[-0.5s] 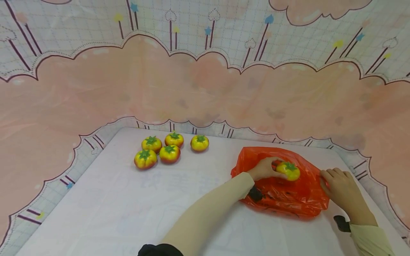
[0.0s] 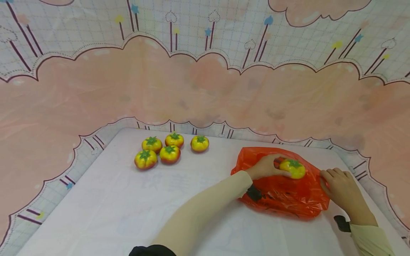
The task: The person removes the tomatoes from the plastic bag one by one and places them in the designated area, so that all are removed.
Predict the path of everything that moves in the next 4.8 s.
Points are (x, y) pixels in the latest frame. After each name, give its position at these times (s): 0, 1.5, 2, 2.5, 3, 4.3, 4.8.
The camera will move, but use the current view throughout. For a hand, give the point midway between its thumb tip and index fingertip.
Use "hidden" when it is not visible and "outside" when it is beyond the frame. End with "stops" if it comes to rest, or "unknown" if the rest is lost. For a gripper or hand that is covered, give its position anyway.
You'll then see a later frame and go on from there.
yellow-red tomato with green top: (293, 169) (255, 154) (229, 149) (208, 149) (202, 153) (198, 156) (198, 157)
left hand: (285, 167) (248, 151) (221, 147) (200, 147) (194, 151) (190, 154) (190, 154)

